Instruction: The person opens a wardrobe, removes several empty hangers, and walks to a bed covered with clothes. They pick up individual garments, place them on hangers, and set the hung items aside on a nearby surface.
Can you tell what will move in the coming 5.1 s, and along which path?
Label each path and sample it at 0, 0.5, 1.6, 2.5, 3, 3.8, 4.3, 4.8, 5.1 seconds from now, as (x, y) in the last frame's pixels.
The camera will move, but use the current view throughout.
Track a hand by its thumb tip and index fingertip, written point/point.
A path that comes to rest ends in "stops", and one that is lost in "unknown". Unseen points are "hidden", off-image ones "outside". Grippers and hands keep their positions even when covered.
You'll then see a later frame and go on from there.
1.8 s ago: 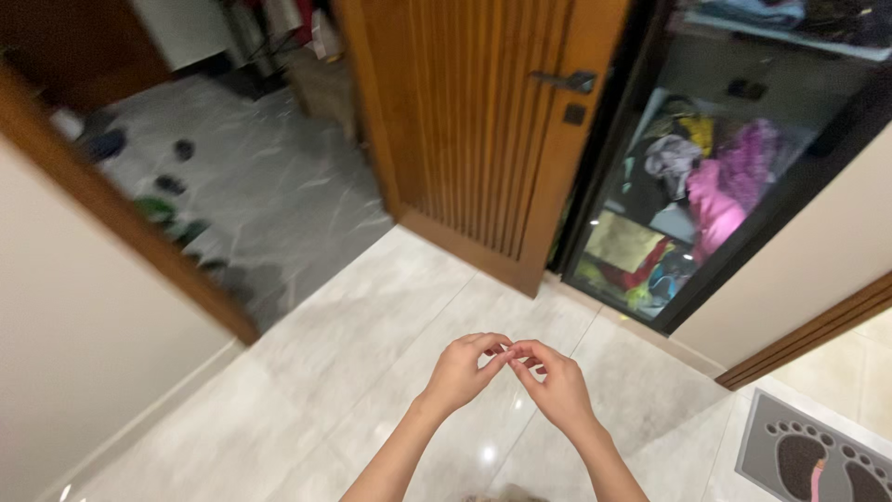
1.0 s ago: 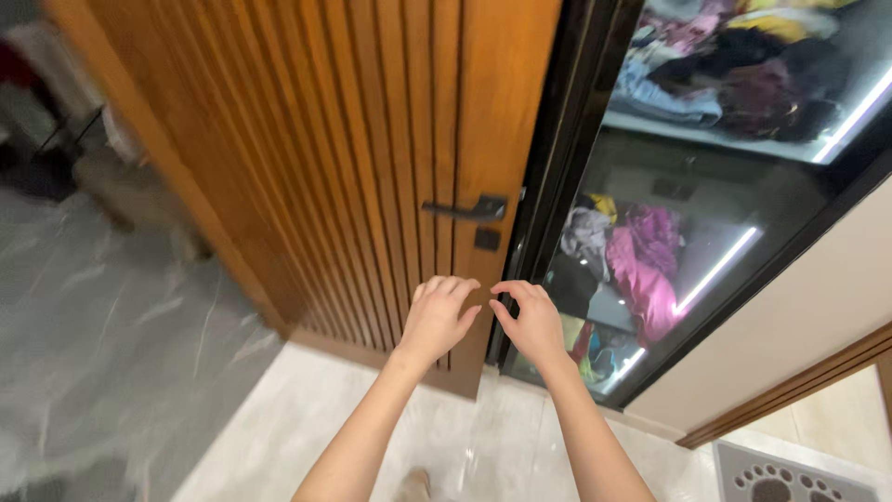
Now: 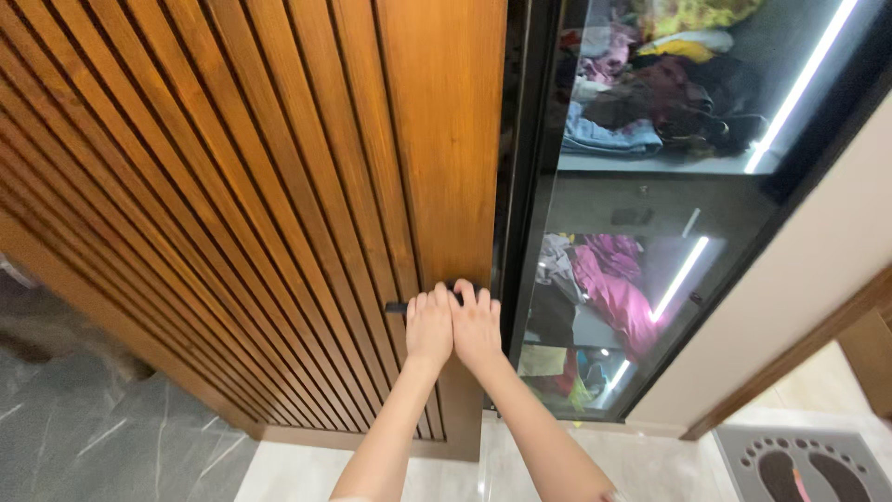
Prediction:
slatted wooden door: (300, 230) (146, 393) hidden outside stops
black-framed glass wardrobe door: hidden (397, 229) (397, 229) (397, 229) (397, 229) (462, 484) outside outside outside
left hand: (446, 310)/(441, 287) (306, 465)/(296, 428) outside outside outside (303, 481)/(294, 471) (299, 473)/(287, 465) (279, 463)/(260, 446) (256, 490)/(212, 477)
right hand: (455, 313)/(447, 290) (363, 448)/(357, 451) outside outside (392, 401)/(461, 376) (337, 491)/(356, 479) (342, 481)/(352, 482) (326, 499)/(345, 488) outside

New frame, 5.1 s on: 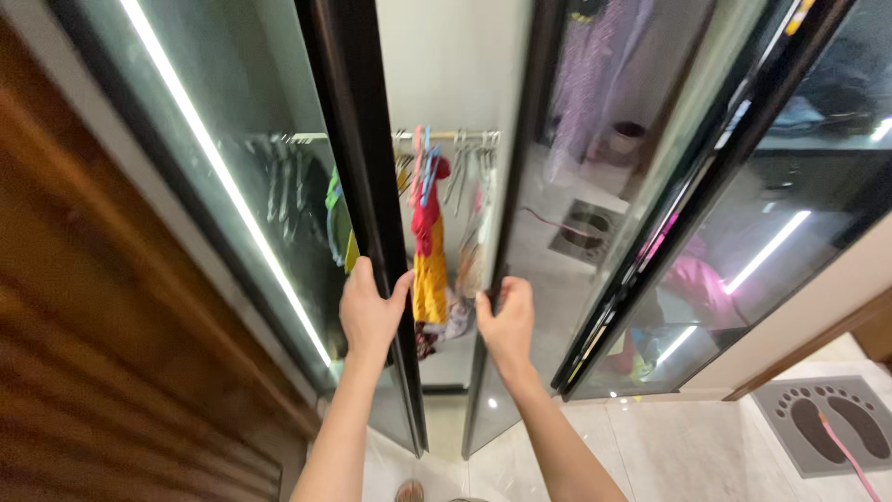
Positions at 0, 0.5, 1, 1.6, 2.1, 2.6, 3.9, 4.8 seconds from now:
black-framed glass wardrobe door: (272, 181) (213, 249) (194, 257) (138, 262) (80, 364) stops
black-framed glass wardrobe door: (592, 209) (653, 245) (707, 253) (721, 260) (675, 294) stops
bunch of grey and pink hangers: hidden hidden hidden hidden hidden hidden (450, 245) (487, 304)
left hand: (412, 273)/(371, 269) (337, 321)/(247, 309) (346, 334)/(293, 314) (325, 334)/(261, 313) (374, 291)/(355, 261) (413, 242)/(385, 228) (436, 238)/(440, 229) (369, 230)/(363, 236)
right hand: (480, 295)/(504, 283) (581, 348)/(618, 335) (673, 356)/(709, 348) (618, 358)/(652, 344) (479, 287)/(492, 266) (447, 259)/(456, 247) (446, 218)/(447, 225) (470, 290)/(475, 302)

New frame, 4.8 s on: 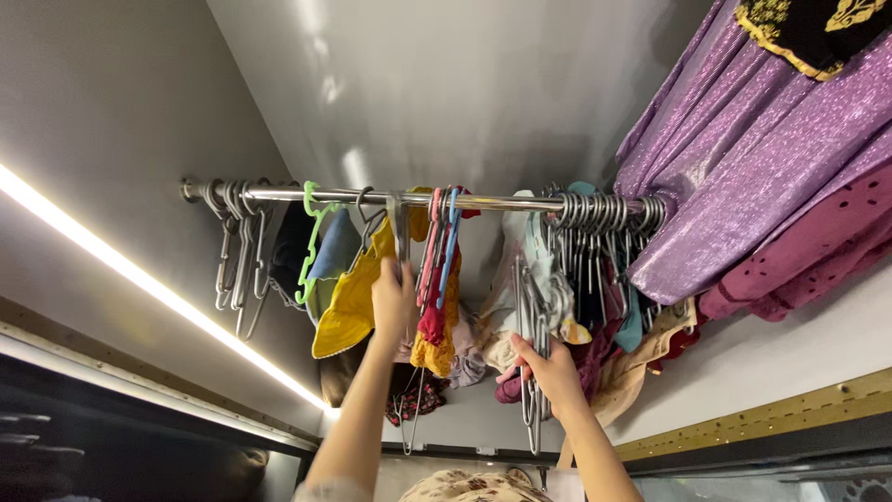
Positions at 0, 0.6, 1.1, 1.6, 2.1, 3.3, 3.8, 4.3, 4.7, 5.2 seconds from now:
bunch of grey and pink hangers: (532, 356) (514, 353) (529, 373) (527, 373) (509, 372) (534, 365) (520, 366) (520, 362) stops
small blue plastic hanger: (449, 251) (449, 251) (449, 251) (449, 251) (449, 251) (449, 251) (403, 179) (455, 182) (358, 234) (414, 228)
left hand: (409, 265)/(401, 270) (518, 371)/(500, 376) (433, 223)/(413, 220) (391, 207)/(380, 203) (397, 249)/(385, 249) (373, 206)/(366, 200) (378, 208)/(364, 214) (440, 218)/(430, 223) (342, 263)/(349, 271) (400, 233)/(383, 235)
right hand: (515, 339)/(519, 352) (502, 336)/(498, 338) (520, 360)/(510, 355) (516, 362)/(510, 363) (493, 391)/(501, 390) (519, 370)/(517, 352) (504, 372)/(504, 358) (501, 372)/(501, 363) stops

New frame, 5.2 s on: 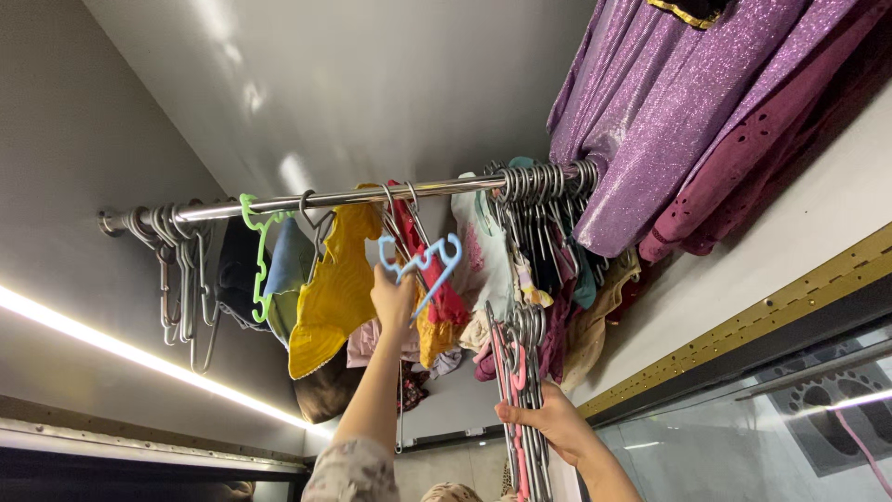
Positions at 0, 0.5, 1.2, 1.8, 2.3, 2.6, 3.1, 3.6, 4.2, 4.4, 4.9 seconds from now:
bunch of grey and pink hangers: (521, 397) (541, 410) outside outside outside outside hidden hidden hidden hidden hidden
small blue plastic hanger: (415, 268) (426, 286) outside outside outside outside hidden hidden hidden hidden hidden
left hand: (412, 267)/(396, 268) (416, 275)/(409, 270) outside outside outside outside outside unknown
right hand: (500, 409)/(505, 393) (520, 423)/(523, 402) outside outside outside outside unknown

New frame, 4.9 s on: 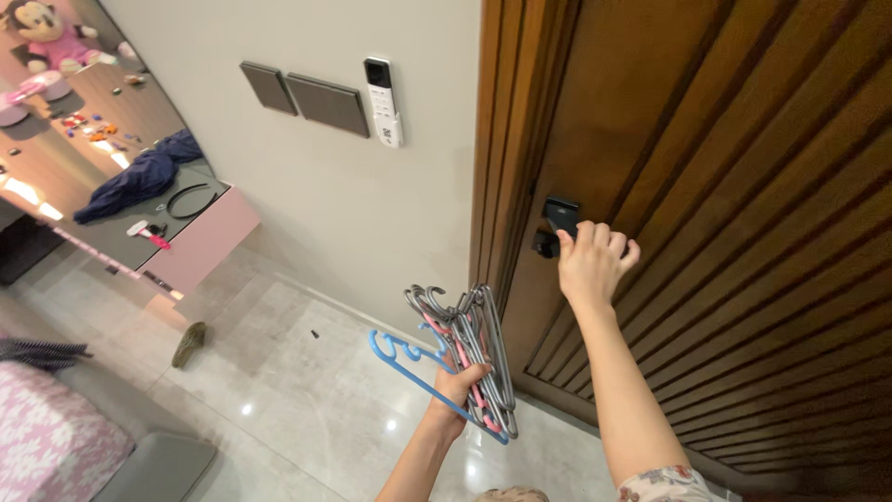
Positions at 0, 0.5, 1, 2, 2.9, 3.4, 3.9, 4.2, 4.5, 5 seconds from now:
slatted wooden door: (732, 251) (608, 265) hidden hidden hidden hidden hidden hidden hidden hidden
bunch of grey and pink hangers: (474, 356) (396, 362) (267, 464) outside outside outside outside stops
small blue plastic hanger: (429, 374) (373, 395) (269, 487) outside outside outside outside stops
left hand: (488, 369)/(478, 340) (420, 369)/(405, 348) (292, 458)/(257, 454) outside outside outside outside outside outside outside
right hand: (561, 233)/(581, 230) (538, 243)/(560, 236) (282, 456)/(289, 460) outside outside outside outside outside outside outside

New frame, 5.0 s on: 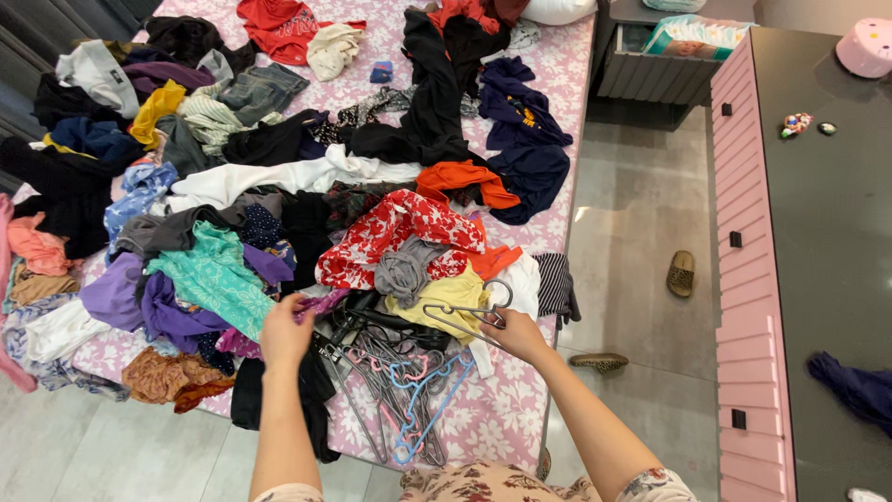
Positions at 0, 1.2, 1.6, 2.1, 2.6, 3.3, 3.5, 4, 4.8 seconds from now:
single grey hanger: (474, 318) (531, 296) (513, 290) (538, 259) (614, 194) (591, 199) (614, 191) (673, 213) (518, 253)
small white shirt with pink print: (516, 283) (516, 283) (498, 284) (523, 279) (522, 270) (539, 348) (507, 335) (491, 360) (417, 390)
left hand: (312, 311)/(300, 297) (448, 317)/(448, 309) (455, 307)/(455, 297) (502, 274)/(513, 245) (513, 221)/(520, 208) (477, 265)/(496, 230) (482, 269)/(485, 251) (515, 276)/(500, 258) (436, 285)/(417, 279)
right hand: (480, 327)/(493, 324) (531, 283)/(545, 297) (520, 274)/(524, 279) (551, 251)/(532, 255) (598, 210)/(615, 184) (634, 220)/(608, 217) (657, 226)/(637, 216) (657, 263)/(654, 252) (534, 270)/(523, 271)

